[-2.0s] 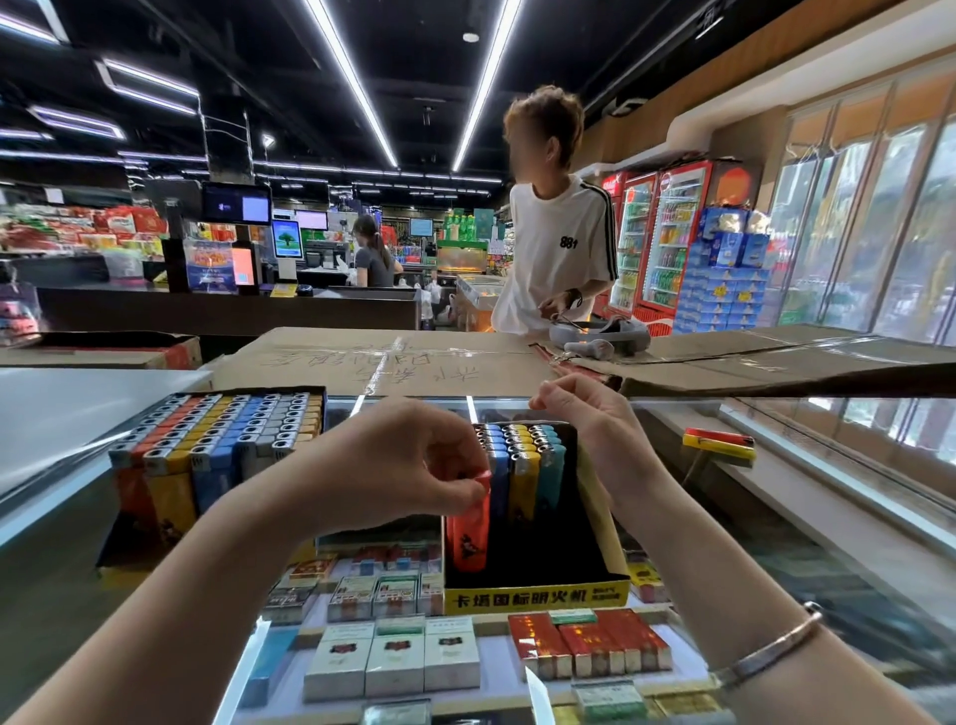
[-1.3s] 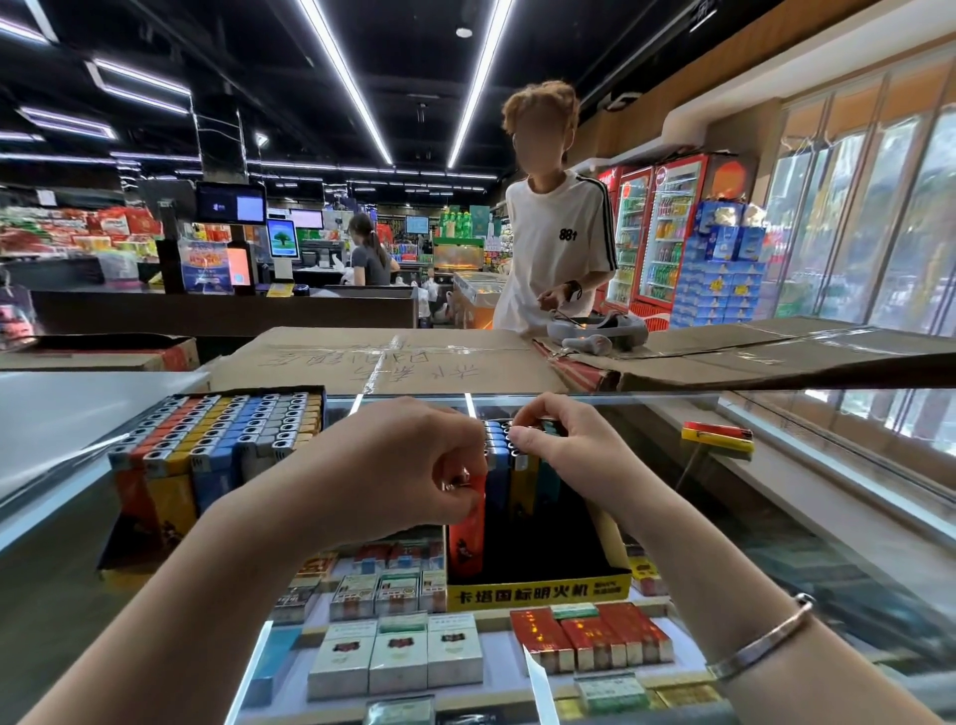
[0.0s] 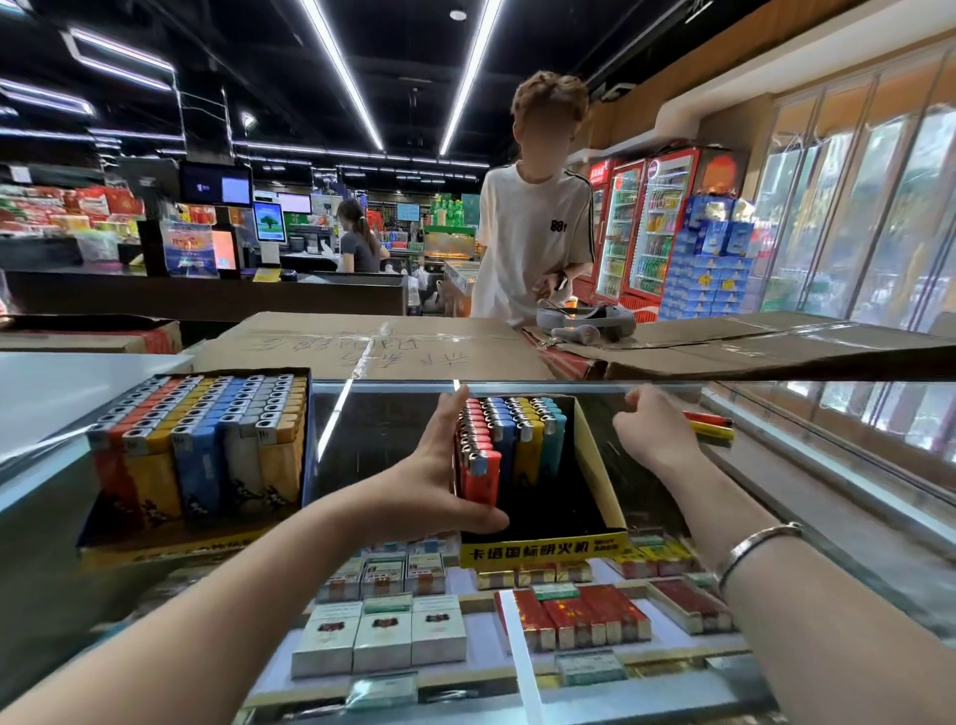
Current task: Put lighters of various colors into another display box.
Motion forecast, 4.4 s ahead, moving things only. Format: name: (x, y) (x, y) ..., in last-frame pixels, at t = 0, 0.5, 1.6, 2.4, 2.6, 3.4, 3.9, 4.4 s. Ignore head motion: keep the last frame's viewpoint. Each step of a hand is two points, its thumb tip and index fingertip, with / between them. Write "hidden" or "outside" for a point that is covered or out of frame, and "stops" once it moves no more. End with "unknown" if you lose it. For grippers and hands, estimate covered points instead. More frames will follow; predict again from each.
red lighter: (708, 419) hidden (639, 354) (485, 378) (483, 371) (452, 500) stops
yellow lighter: (711, 431) (669, 419) (676, 336) (530, 364) hidden (566, 372) (547, 376) (544, 381)
left hand: (501, 525)/(472, 377) (506, 528)/(479, 375) (504, 534)/(492, 385) (484, 409)/(488, 368) (461, 379)/(470, 350) (477, 483)/(498, 462) (469, 487)/(463, 460) (471, 489)/(479, 460)
right hand: (619, 415)/(625, 392) (679, 439)/(687, 405) (622, 320)/(631, 323) (505, 349)/(511, 358) (504, 356)/(509, 367) (557, 312)/(540, 359) (558, 315)/(537, 361) (550, 315)/(536, 365)

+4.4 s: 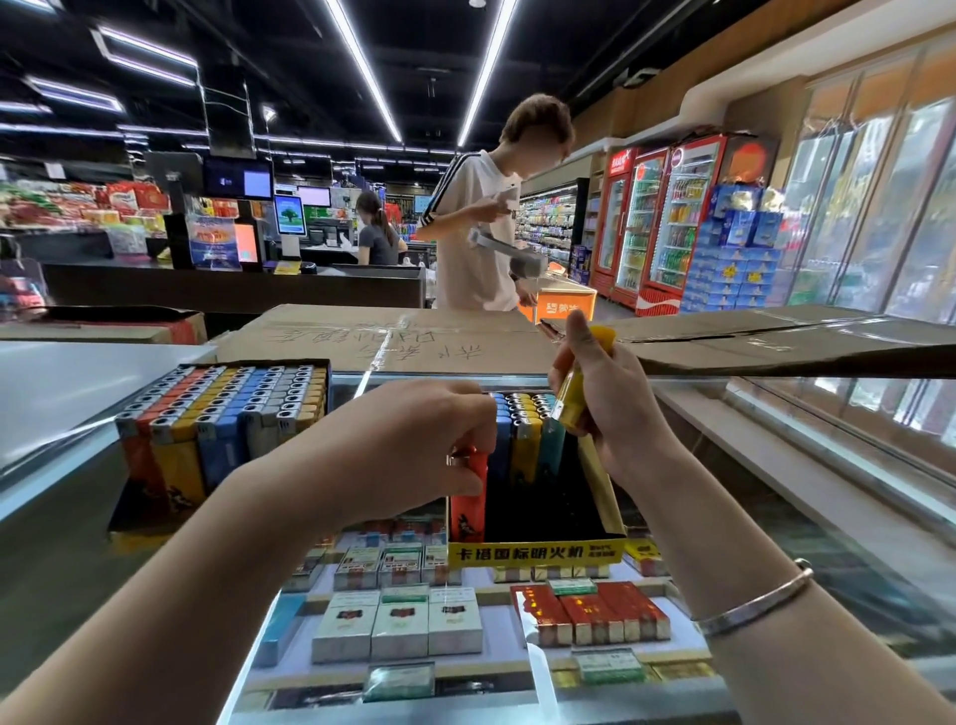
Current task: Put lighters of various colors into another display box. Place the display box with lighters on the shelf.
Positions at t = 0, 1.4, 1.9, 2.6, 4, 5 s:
yellow and black lighter display box: (535, 487) (535, 487) (535, 487) (535, 487) (532, 494) (591, 430)
yellow lighter: (581, 378) (523, 363) (519, 441) (529, 465) hidden hidden
left hand: (490, 484)/(499, 455) (511, 368)/(514, 337) (533, 407)/(536, 378) (557, 427)/(556, 413) (436, 421)/(417, 419) (559, 400)/(566, 398)
right hand: (572, 308)/(558, 360) (530, 330)/(528, 354) (548, 394)/(546, 392) (542, 394)/(543, 389) (586, 445)/(592, 425) (635, 444)/(616, 415)

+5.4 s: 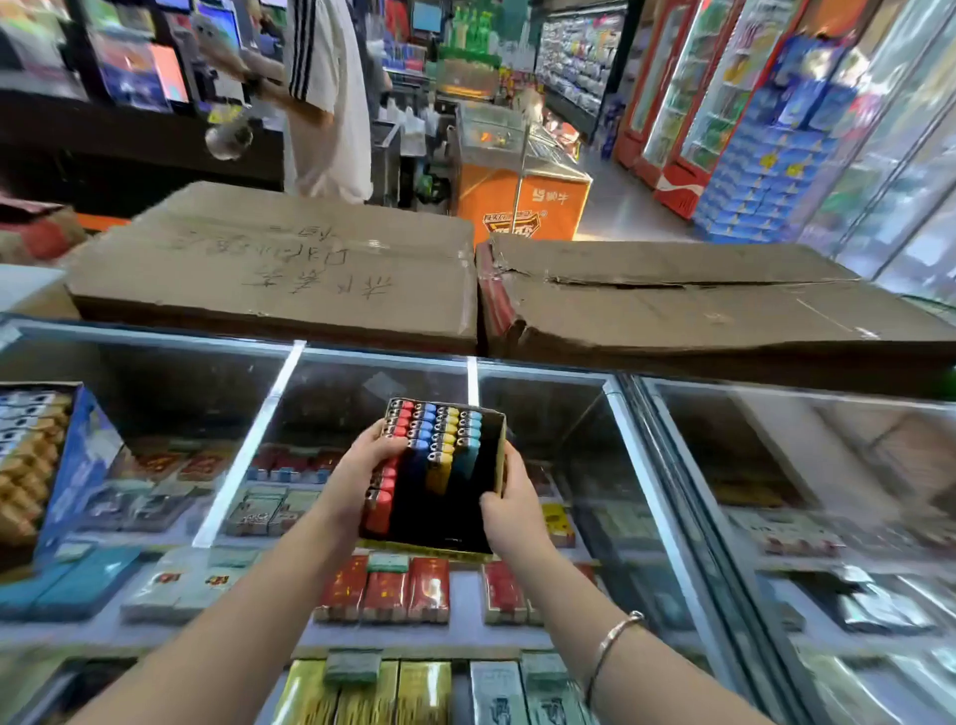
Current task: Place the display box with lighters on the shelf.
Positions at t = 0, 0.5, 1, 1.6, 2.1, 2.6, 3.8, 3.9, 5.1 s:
yellow and black lighter display box: (436, 475) (450, 456) (569, 461) outside hidden hidden hidden outside outside
left hand: (409, 443)/(419, 423) (426, 431)/(430, 410) (541, 428)/(547, 403) outside unknown
right hand: (486, 500)/(481, 438) (502, 484)/(490, 432) (613, 502)/(614, 453) outside unknown

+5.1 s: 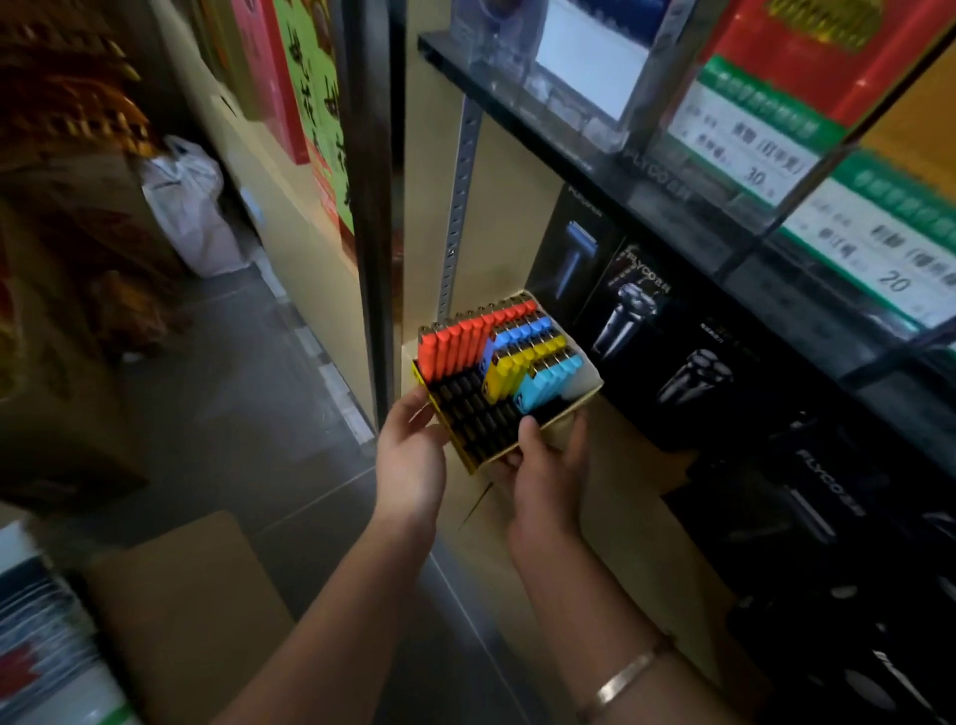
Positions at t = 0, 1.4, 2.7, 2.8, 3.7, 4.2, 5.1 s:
yellow and black lighter display box: (500, 381) (515, 331) stops

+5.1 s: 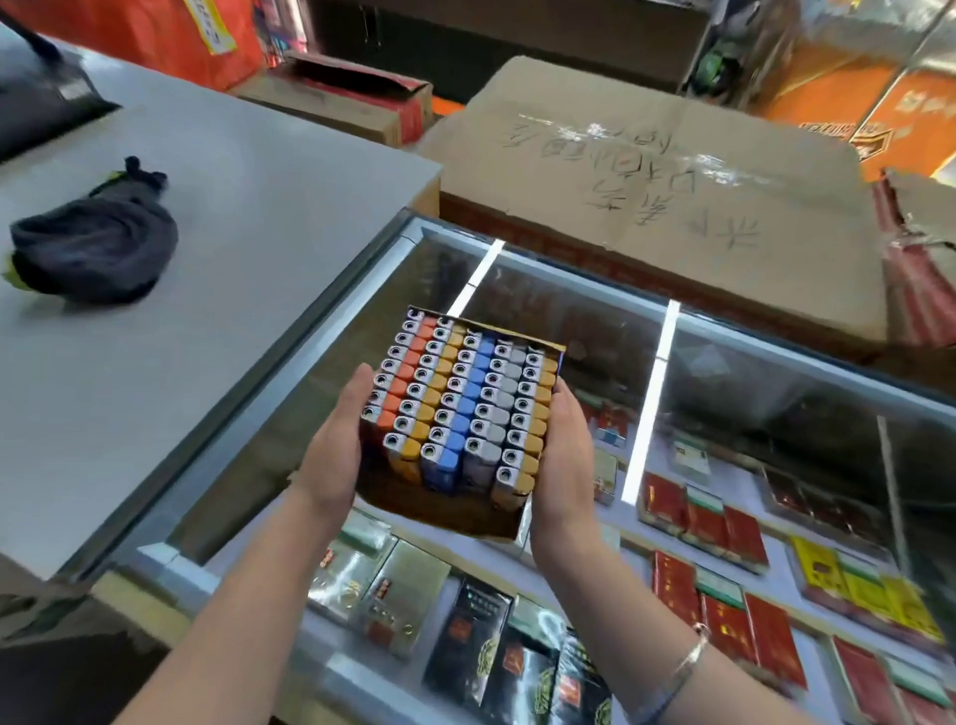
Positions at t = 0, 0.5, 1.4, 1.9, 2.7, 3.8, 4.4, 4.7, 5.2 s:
blue display box full of lighters: (460, 422) (581, 486) outside outside hidden hidden hidden hidden hidden
left hand: (372, 359)/(434, 386) (509, 438)/(557, 442) (947, 614)/(910, 560) outside unknown
right hand: (546, 387)/(513, 376) (668, 441)/(624, 432) outside unknown

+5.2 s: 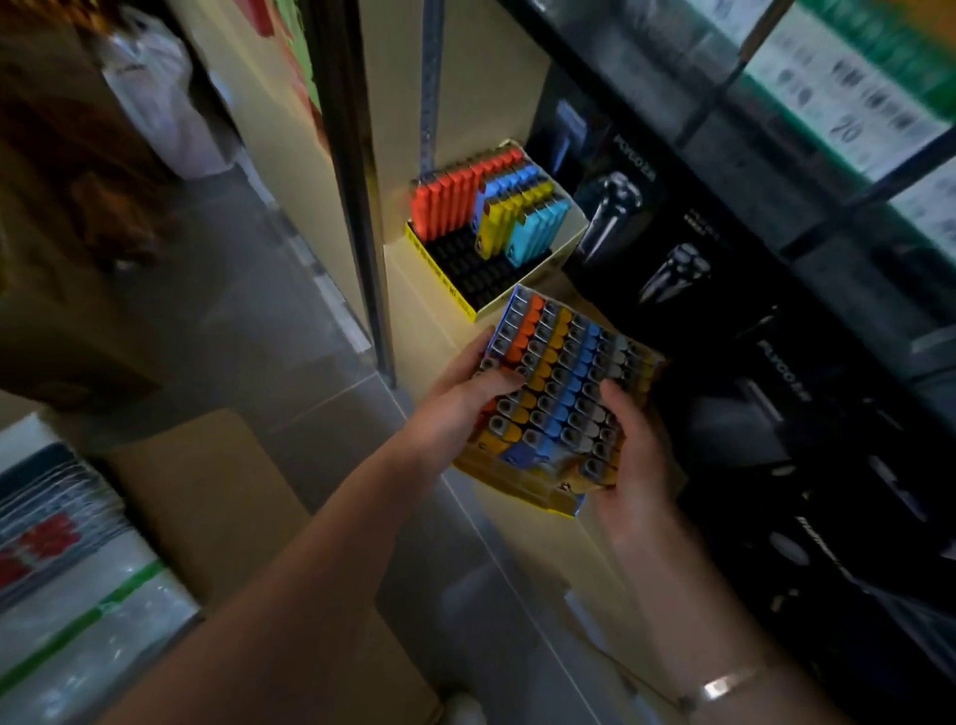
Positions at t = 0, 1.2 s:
blue display box full of lighters: (556, 398) (574, 331)
left hand: (528, 374)/(528, 322) (445, 315)/(482, 310)
right hand: (600, 383)/(605, 365) (523, 403)/(616, 355)

